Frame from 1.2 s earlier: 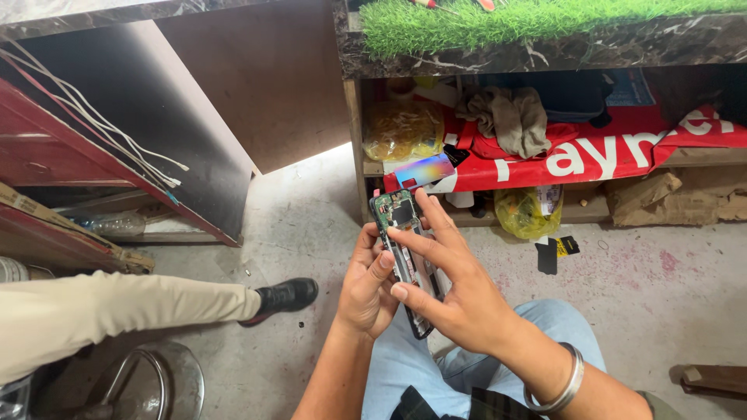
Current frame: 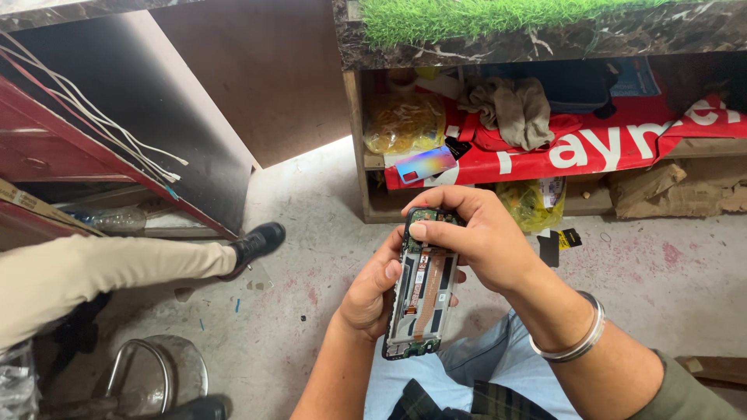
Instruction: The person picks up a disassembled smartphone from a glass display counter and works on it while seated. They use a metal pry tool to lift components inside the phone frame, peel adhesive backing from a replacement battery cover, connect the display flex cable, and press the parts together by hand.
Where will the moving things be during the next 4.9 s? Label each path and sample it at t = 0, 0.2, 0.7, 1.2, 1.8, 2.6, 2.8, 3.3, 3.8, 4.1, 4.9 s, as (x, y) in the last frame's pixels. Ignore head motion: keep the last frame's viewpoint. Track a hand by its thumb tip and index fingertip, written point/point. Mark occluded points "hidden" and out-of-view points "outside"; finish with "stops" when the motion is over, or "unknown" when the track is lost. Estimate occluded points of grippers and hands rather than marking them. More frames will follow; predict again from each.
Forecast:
disassembled smartphone: (420, 283) (421, 284) (424, 282) (408, 253) (409, 250) (407, 250) (406, 248) (408, 251) (394, 240) stops
left hand: (393, 264)/(427, 225) (393, 263)/(430, 226) (390, 260)/(431, 223) (390, 260)/(392, 202) (391, 261)/(390, 201) (392, 258)/(385, 200) (395, 253)/(382, 206) (389, 247)/(381, 220) (352, 221)/(403, 199) (355, 222)/(406, 198) (363, 223)/(406, 201)
right hand: (419, 228)/(410, 216) (419, 229)/(411, 215) (419, 221)/(410, 193) (418, 258)/(425, 231) (412, 252)/(419, 229) (411, 249)/(404, 223) (409, 247)/(403, 222) (418, 243)/(403, 221) (410, 293)/(397, 262) (407, 300)/(397, 266) (394, 253)/(391, 219)

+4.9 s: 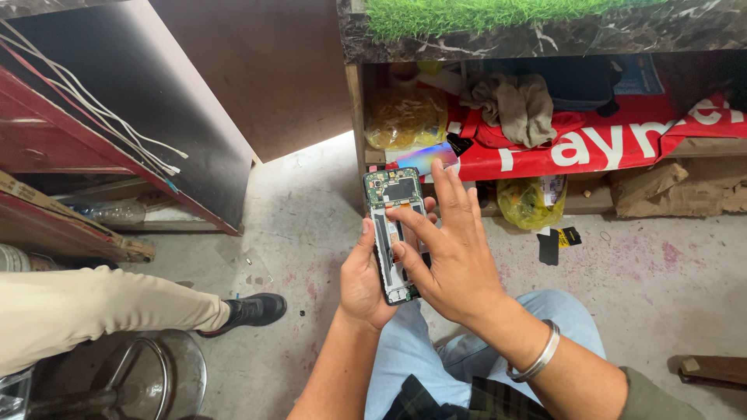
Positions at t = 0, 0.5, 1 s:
left hand: (364, 218)/(408, 196) (358, 219)/(402, 199) (344, 217)/(386, 184)
right hand: (395, 247)/(392, 214) (411, 237)/(400, 207) (461, 212)/(456, 215)

